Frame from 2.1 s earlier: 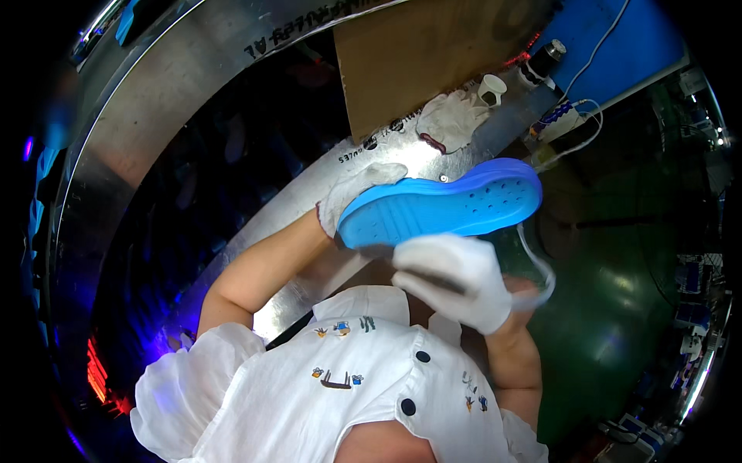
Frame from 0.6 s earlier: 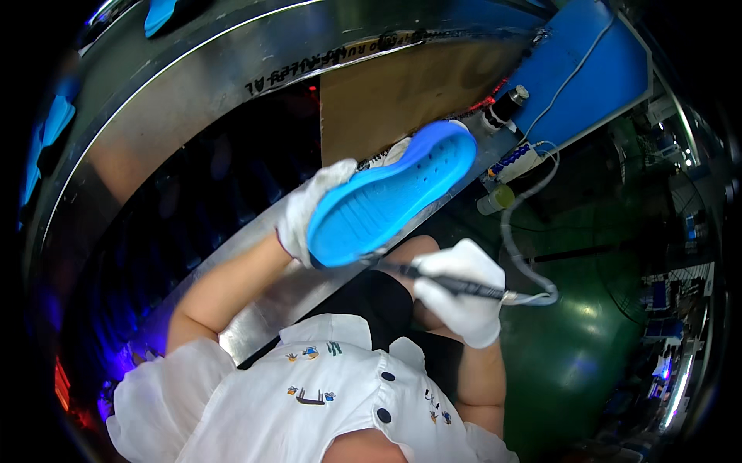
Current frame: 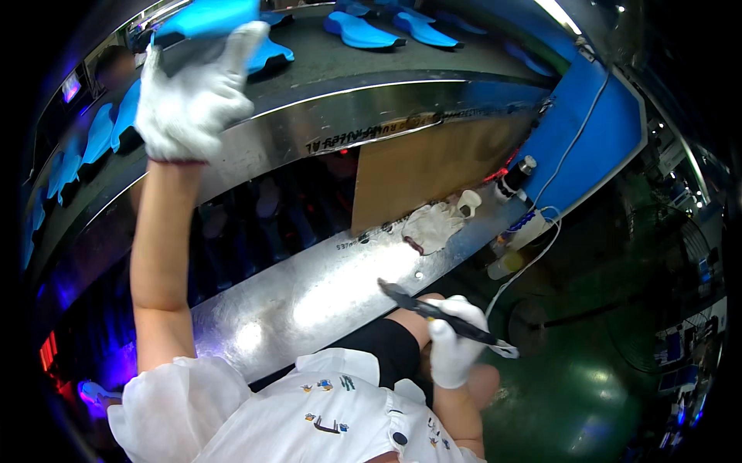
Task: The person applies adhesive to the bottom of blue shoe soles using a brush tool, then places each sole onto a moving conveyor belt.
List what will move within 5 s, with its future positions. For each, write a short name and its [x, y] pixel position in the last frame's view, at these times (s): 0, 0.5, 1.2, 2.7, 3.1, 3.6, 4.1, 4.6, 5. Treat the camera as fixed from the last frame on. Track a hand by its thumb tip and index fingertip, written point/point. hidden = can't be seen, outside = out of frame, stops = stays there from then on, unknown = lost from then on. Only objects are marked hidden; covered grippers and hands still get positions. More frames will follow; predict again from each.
black adhesive brush with tube: [438, 315] [430, 310] [450, 302] [400, 328] [420, 308] [410, 317] [407, 323] [405, 324] [413, 341]
blue shoe sole: [128, 113] [158, 98] [367, 269] [399, 268] [401, 270] [401, 266] [406, 265] [423, 284] [417, 280]
left hand: [257, 115]/[264, 52] [150, 145]/[147, 126] [325, 267]/[347, 272] [347, 265]/[398, 276] [347, 261]/[395, 273] [347, 254]/[406, 270] [359, 248]/[411, 267] [394, 246]/[419, 258] [407, 240]/[422, 253]
right hand: [433, 322]/[444, 308] [426, 312]/[432, 301] [443, 300]/[448, 294] [393, 321]/[398, 309] [395, 315]/[405, 304] [394, 323]/[400, 313] [393, 327]/[400, 317] [390, 335]/[390, 324] [400, 331]/[401, 318]

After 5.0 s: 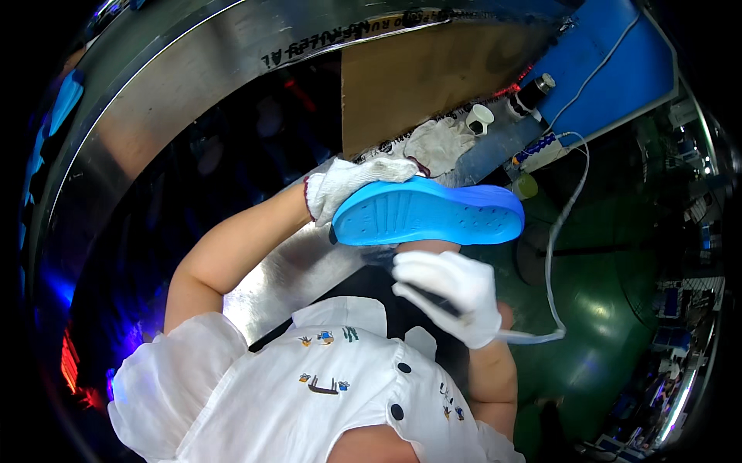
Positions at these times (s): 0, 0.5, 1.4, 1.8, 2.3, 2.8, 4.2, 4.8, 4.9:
black adhesive brush with tube: [427, 295] [444, 297] [464, 288] [457, 263] [469, 242] [476, 238] [395, 270] [384, 287] [415, 257]
blue shoe sole: [427, 215] [427, 209] [346, 117] hidden hidden hidden hidden hidden hidden
blue shoe sole: hidden hidden hidden hidden [81, 127] [356, 212] [389, 200] [388, 189] [389, 189]
left hand: [411, 165]/[429, 180] [424, 162]/[431, 173] [234, 84]/[344, 114] [185, 90]/[199, 66] [120, 194]/[107, 182] [337, 245]/[332, 223] [336, 204]/[399, 210] [352, 192]/[401, 197] [351, 187]/[401, 195]
right hand: [410, 282]/[410, 269] [434, 283]/[428, 267] [435, 291]/[453, 273] [436, 269]/[451, 253] [460, 248]/[468, 232] [474, 242]/[480, 232] [391, 268]/[396, 254] [379, 281]/[386, 267] [386, 272]/[394, 258]

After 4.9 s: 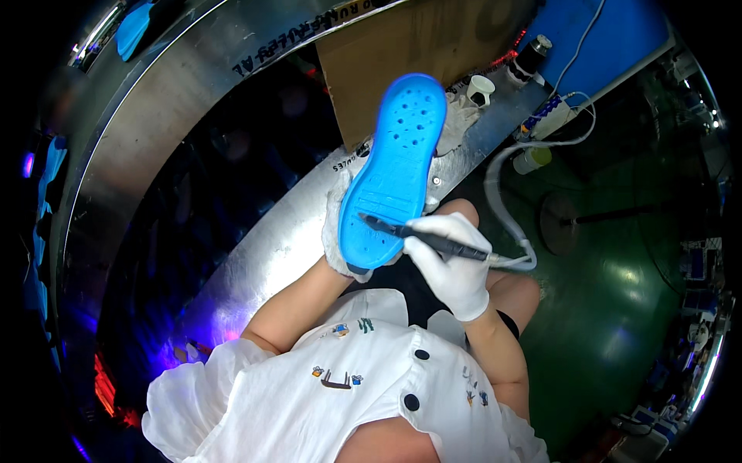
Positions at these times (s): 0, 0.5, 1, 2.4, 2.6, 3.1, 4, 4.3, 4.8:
black adhesive brush with tube: [427, 238] [427, 246] [440, 256] [482, 274] [469, 274] [464, 246] [456, 221] [404, 216] [430, 225]
blue shoe sole: [392, 172] [432, 199] [425, 201] [280, 140] hidden hidden hidden hidden hidden
blue shoe sole: [38, 187] [38, 187] [38, 187] [38, 187] [38, 187] [58, 130] [367, 191] [388, 185] [403, 198]
left hand: [354, 176]/[407, 177] [386, 163]/[425, 173] [404, 167]/[417, 172] [211, 140]/[326, 93] unknown
right hand: [400, 257]/[405, 242] [407, 266]/[404, 249] [422, 266]/[420, 250] [447, 295]/[461, 273] [444, 287]/[460, 263] [452, 251]/[460, 234] [450, 218]/[453, 211] [402, 215]/[409, 202] [422, 222]/[430, 207]

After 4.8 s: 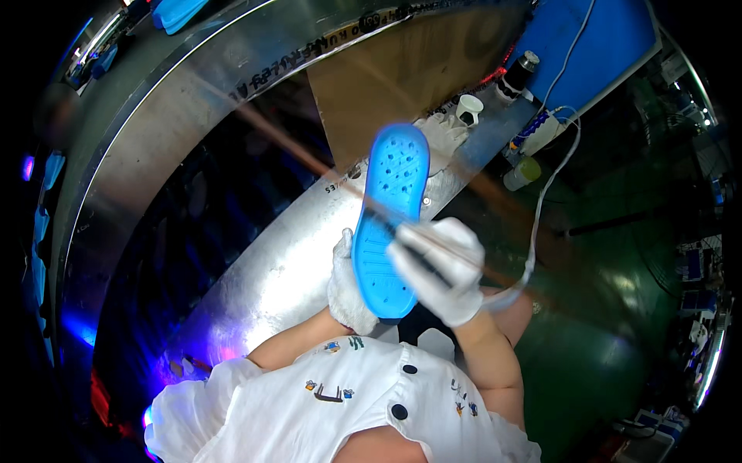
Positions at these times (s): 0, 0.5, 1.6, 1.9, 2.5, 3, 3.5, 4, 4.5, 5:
black adhesive brush with tube: [415, 249] [406, 260] [383, 306] [384, 307] [395, 280] [397, 275] [411, 266] [434, 262] [456, 270] [464, 263]
blue shoe sole: [390, 222] [385, 215] [380, 208] [383, 208] [399, 206] [412, 225] [402, 221] [385, 214] [359, 201] [84, 111]
left hand: [346, 233]/[408, 230] [322, 220]/[391, 215] [324, 201]/[399, 203] [329, 196]/[405, 204] [348, 189]/[405, 200] [376, 184]/[410, 192] [395, 174]/[414, 189] [378, 175]/[395, 187] [334, 146]/[345, 169] [93, 130]/[209, 48]
right hand: [407, 246]/[414, 232] [395, 265]/[400, 253] [381, 296]/[380, 282] [377, 311]/[378, 299] [385, 291]/[386, 276] [386, 288]/[385, 270] [397, 288]/[394, 270] [417, 282]/[415, 260] [442, 266]/[441, 250] [439, 280]/[456, 257]

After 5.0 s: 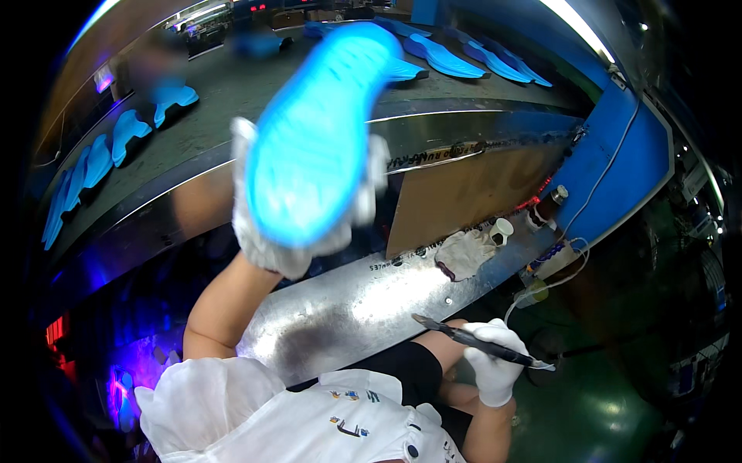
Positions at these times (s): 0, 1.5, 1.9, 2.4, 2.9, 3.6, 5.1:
black adhesive brush with tube: [475, 341] [479, 317] [464, 316] [425, 339] [406, 347] [404, 357] [436, 348]
blue shoe sole: [173, 101] [398, 286] [392, 289] [405, 292] [411, 291] [415, 280] [418, 295]
left hand: [246, 128]/[369, 137] [374, 358]/[376, 352] [350, 279]/[389, 298] [374, 285]/[412, 292] [371, 286]/[417, 295] [391, 272]/[431, 289] [422, 285]/[435, 285]
right hand: [454, 351]/[470, 337] [470, 318]/[479, 309] [461, 317]/[464, 312] [410, 332]/[418, 326] [404, 342]/[411, 332] [399, 351]/[406, 340] [431, 351]/[432, 337]

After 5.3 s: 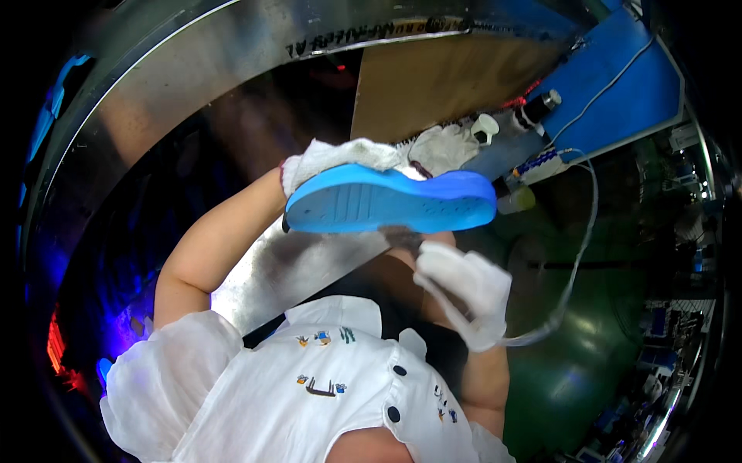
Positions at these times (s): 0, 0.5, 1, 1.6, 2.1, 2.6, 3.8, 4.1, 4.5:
black adhesive brush with tube: [431, 278] [462, 296] [433, 272] [455, 239] [416, 218] [377, 260] [391, 270] [378, 284] [406, 266]
blue shoe sole: [391, 201] [208, 59] hidden hidden hidden hidden hidden hidden hidden
blue shoe sole: hidden hidden hidden [342, 211] [358, 215] [374, 213] [374, 195] [380, 197] [384, 195]
left hand: [387, 193]/[409, 182] [156, 65]/[240, 28] unknown
right hand: [423, 289]/[420, 271] [428, 305]/[454, 284] [418, 277]/[431, 263] [452, 239]/[457, 230] [399, 219]/[405, 215] [372, 257]/[379, 246] [377, 271]/[385, 263] [366, 283]/[374, 271] [376, 275]/[385, 265]

